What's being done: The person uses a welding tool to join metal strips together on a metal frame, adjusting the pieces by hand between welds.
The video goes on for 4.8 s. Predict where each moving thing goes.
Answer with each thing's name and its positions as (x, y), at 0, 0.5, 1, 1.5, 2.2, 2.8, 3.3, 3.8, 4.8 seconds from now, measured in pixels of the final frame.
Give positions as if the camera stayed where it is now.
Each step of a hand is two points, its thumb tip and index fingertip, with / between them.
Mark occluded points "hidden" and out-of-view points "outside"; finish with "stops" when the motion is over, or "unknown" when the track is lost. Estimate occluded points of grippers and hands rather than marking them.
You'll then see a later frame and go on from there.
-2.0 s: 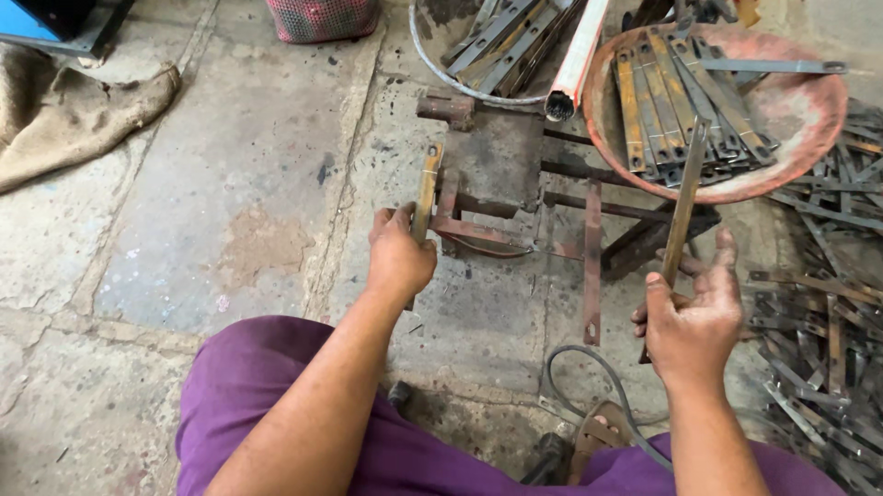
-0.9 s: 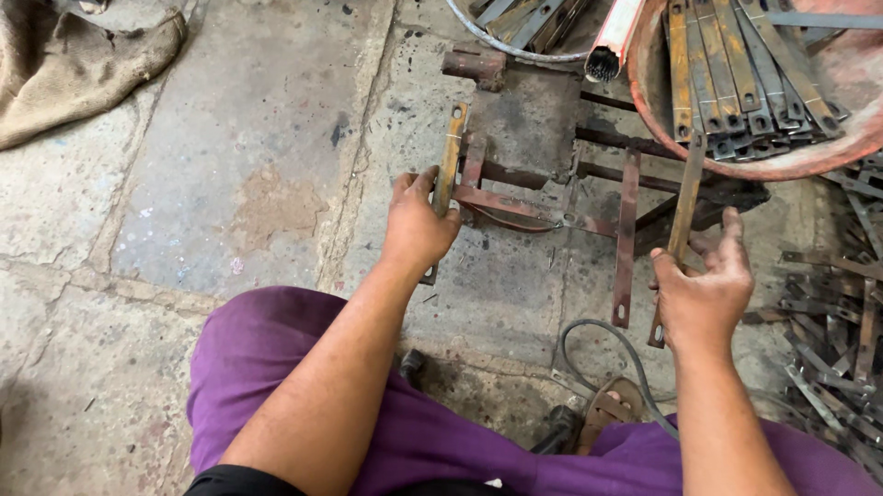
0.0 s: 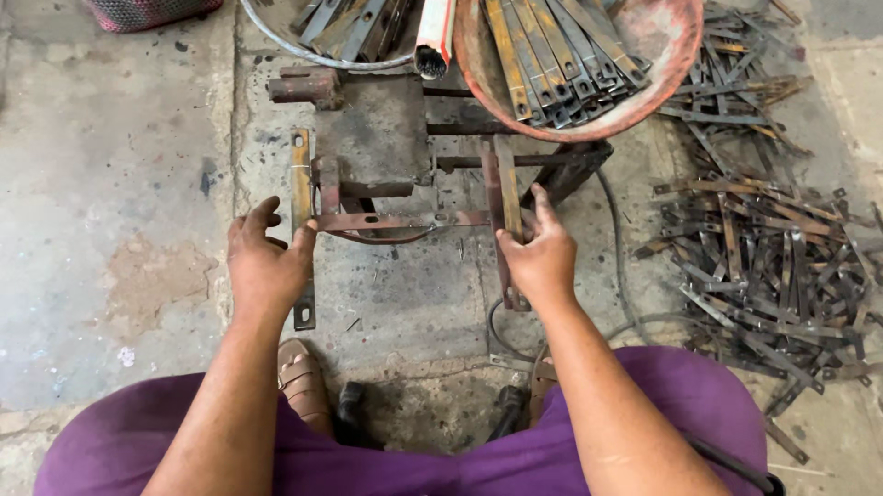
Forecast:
rusty slotted metal strip with a dark end: (302, 227) (310, 228) (312, 228) (319, 230) (313, 241) stops
rusty brown slotted metal strip: (510, 214) (505, 221) (500, 221) (505, 227) (501, 222) (505, 233) stops
grey metal strip with holes: outside outside outside outside outside outside outside (365, 0) (403, 224)
left hand: (310, 227)/(273, 199) (298, 223)/(265, 201) (299, 221)/(269, 200) (301, 222)/(272, 201) (299, 219)/(271, 198) (334, 163)/(315, 146) (349, 46)/(335, 35) (337, 35)/(325, 23) (403, 256)/(412, 222)
right hand: (502, 233)/(537, 181) (497, 234)/(533, 185) (494, 237)/(528, 187) (504, 237)/(542, 187) (501, 268)/(532, 209) (505, 257)/(544, 203) (531, 245)/(561, 208) (535, 241)/(560, 205) (540, 255)/(571, 213)

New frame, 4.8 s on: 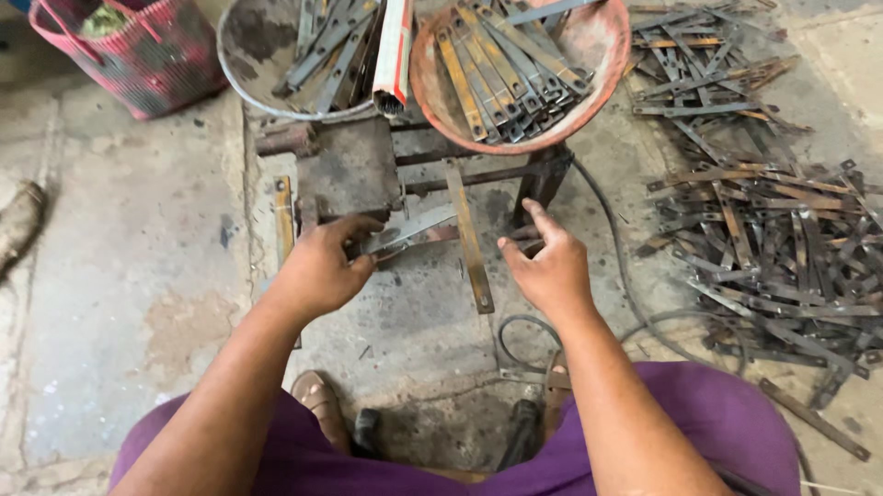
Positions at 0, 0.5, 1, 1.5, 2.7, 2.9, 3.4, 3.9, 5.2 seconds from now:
grey metal strip with holes: (386, 237) (369, 233) (370, 233) (369, 237) (364, 234) (366, 234) (372, 234) (369, 243) (359, 266)
left hand: (371, 259)/(377, 228) (399, 252)/(401, 230) (399, 254)/(401, 232) (403, 256)/(408, 233) (318, 251)/(351, 205) (316, 250)/(352, 206) (326, 259)/(352, 208) (328, 256)/(354, 209) (394, 291)/(395, 236)
right hand: (503, 243)/(527, 201) (499, 239)/(520, 198) (496, 240)/(514, 199) (490, 242)/(507, 202) (462, 254)/(439, 199) (463, 253)/(439, 202) (459, 254)/(437, 201) (550, 209)/(608, 134) outside/(864, 329)

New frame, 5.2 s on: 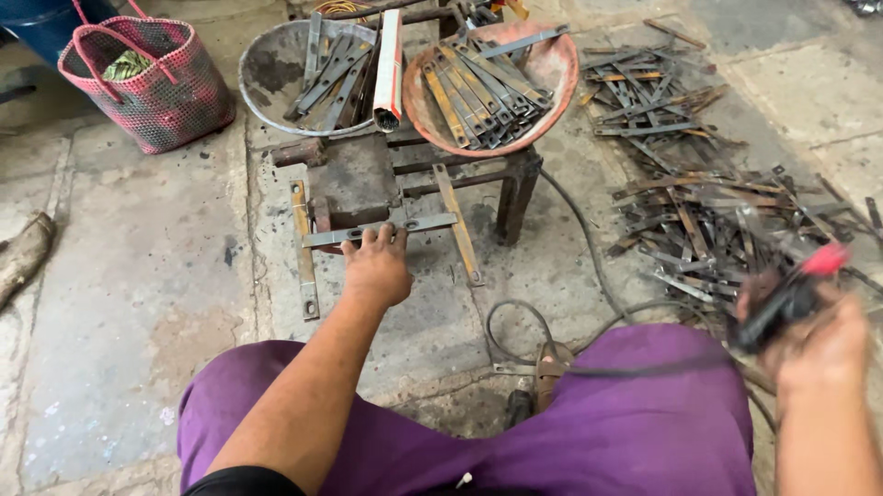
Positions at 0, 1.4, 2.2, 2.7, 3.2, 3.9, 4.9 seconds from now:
red and black welding electrode holder: (789, 300) (531, 264) (530, 259) (534, 257) (537, 257) (538, 253) (337, 309)
left hand: (401, 274)/(400, 229) (407, 269)/(398, 223) (409, 268)/(397, 219) (405, 263)/(396, 217) (408, 267)/(395, 219) (407, 267)/(397, 219) (368, 257)/(400, 220)
right hand: (808, 275)/(780, 277) (504, 269)/(521, 265) (506, 266)/(521, 263) (511, 261)/(522, 258) (515, 256)/(523, 248) (515, 257)/(526, 254) (345, 336)/(344, 270)

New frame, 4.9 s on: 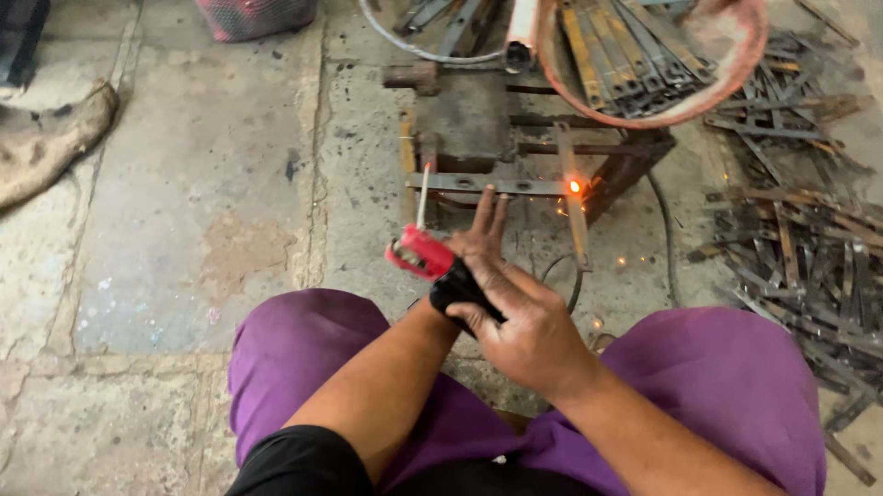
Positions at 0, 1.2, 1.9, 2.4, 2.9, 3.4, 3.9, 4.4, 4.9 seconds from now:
grey metal strip with holes: (488, 185) (495, 183) (512, 184) (499, 179) (503, 183) (507, 181) (503, 179) (497, 174) (477, 183)
red and black welding electrode holder: (450, 280) (394, 265) (412, 262) (393, 264) (404, 262) (405, 259) (401, 256) (401, 239) (676, 213)
left hand: (459, 220)/(497, 186) (494, 251)/(514, 210) (492, 252)/(508, 210) (495, 251)/(510, 209) (492, 252)/(506, 210) (493, 253)/(504, 211) (493, 252)/(505, 211) (487, 250)/(496, 207) (495, 210)/(494, 189)
right hand: (451, 311)/(470, 238) (400, 293)/(404, 243) (416, 290)/(424, 238) (400, 296)/(399, 236) (415, 290)/(413, 240) (413, 287)/(417, 235) (404, 287)/(410, 231) (404, 271)/(408, 219) (717, 168)/(674, 185)

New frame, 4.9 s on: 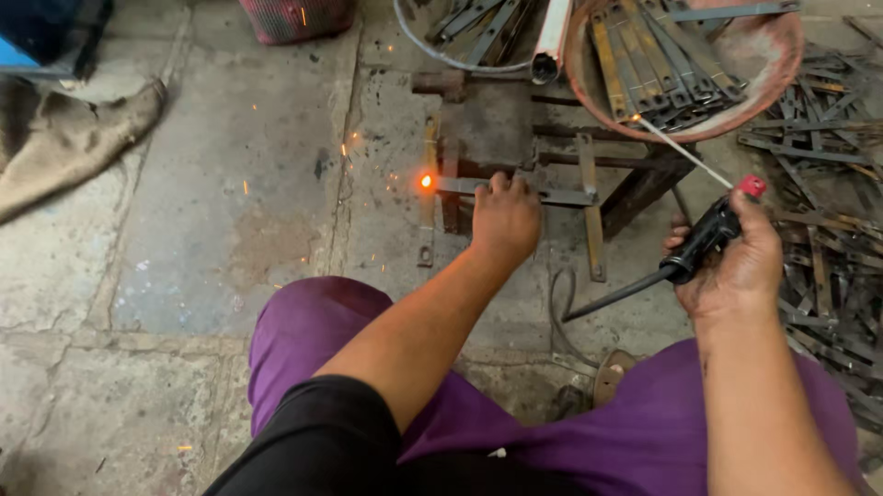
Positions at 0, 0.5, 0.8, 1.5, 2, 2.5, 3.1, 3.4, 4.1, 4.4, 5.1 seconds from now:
rusty slotted metal strip with a dark end: (428, 189) (447, 185) (476, 180) (464, 53) (487, 77) (486, 75) (507, 82) (504, 82) (487, 77) (465, 67) (551, 199)
rusty brown slotted metal strip: (590, 204) (609, 211) (649, 200) (551, 192) (575, 190) (569, 192) (580, 194) (586, 195) (569, 192) (576, 194) (457, 60)
grey metal strip with holes: (509, 190) (499, 192) (517, 184) (471, 122) (486, 125) (485, 119) (494, 121) (495, 119) (484, 120) (473, 123) (455, 120)
red and black welding electrode holder: (712, 230) (758, 246) (788, 254) (599, 236) (579, 247) (577, 240) (576, 245) (573, 245) (574, 243) (626, 220) (624, 229)
left hand: (525, 217)/(526, 197) (520, 197)/(516, 198) (522, 189)/(524, 186) (477, 133)/(480, 114) (486, 134)/(486, 98) (495, 135)/(489, 110) (508, 142)/(500, 114) (489, 135)/(496, 111) (482, 133)/(481, 109) (485, 134)/(485, 107) (478, 149)/(482, 152)
right hand: (758, 186)/(712, 202) (782, 222)/(757, 228) (795, 230)/(765, 234) (564, 280)/(614, 227) (550, 283)/(599, 229) (549, 286)/(591, 229) (548, 288)/(593, 233) (546, 288)/(598, 232) (544, 285)/(596, 223) (578, 249)/(637, 211) (592, 263)/(635, 234)

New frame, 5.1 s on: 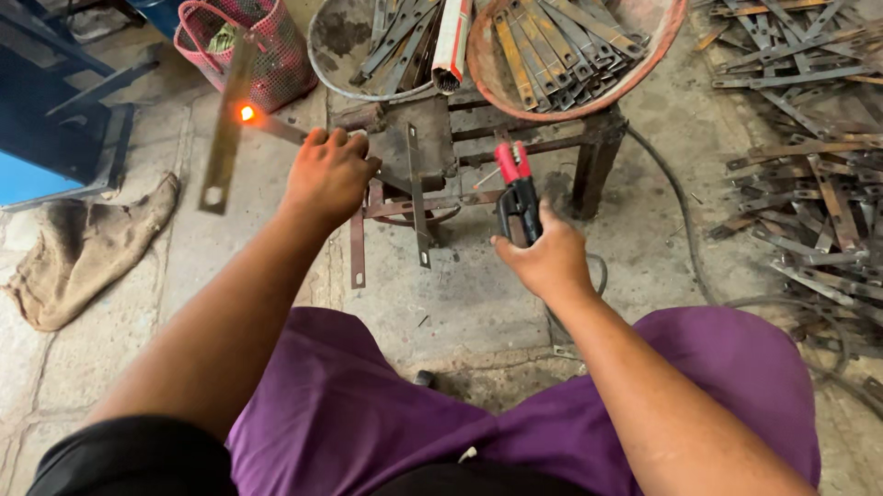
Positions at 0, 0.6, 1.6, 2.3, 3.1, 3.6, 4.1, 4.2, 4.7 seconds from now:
rusty slotted metal strip with a dark end: (418, 196) (408, 202) (412, 193) (409, 205) (413, 204) (407, 196) (442, 214) (467, 246) outside
rusty brown slotted metal strip: (228, 118) (261, 107) (297, 89) (312, 94) (316, 89) (296, 85) (245, 186) (287, 171) outside
grey metal strip with holes: (334, 153) (343, 149) hidden (361, 137) (366, 133) (351, 130) (334, 201) (363, 212) outside
red and black welding electrode holder: (521, 200) (514, 205) (469, 228) (461, 226) (465, 225) (496, 197) (823, 329) (857, 379) (786, 474)
left hand: (362, 171)/(374, 171) (375, 169)/(370, 172) (389, 169)/(391, 164) (396, 167)/(392, 166) (398, 165)/(396, 166) (390, 163)/(389, 160) (373, 214)/(377, 200) (392, 236)/(404, 216) (698, 30)/outside
right hand: (497, 241)/(540, 201) (496, 255)/(543, 196) (455, 277)/(467, 222) (453, 275)/(471, 213) (457, 278)/(471, 212) (474, 248)/(501, 193) outside/(868, 303) outside (816, 461)/(862, 471)

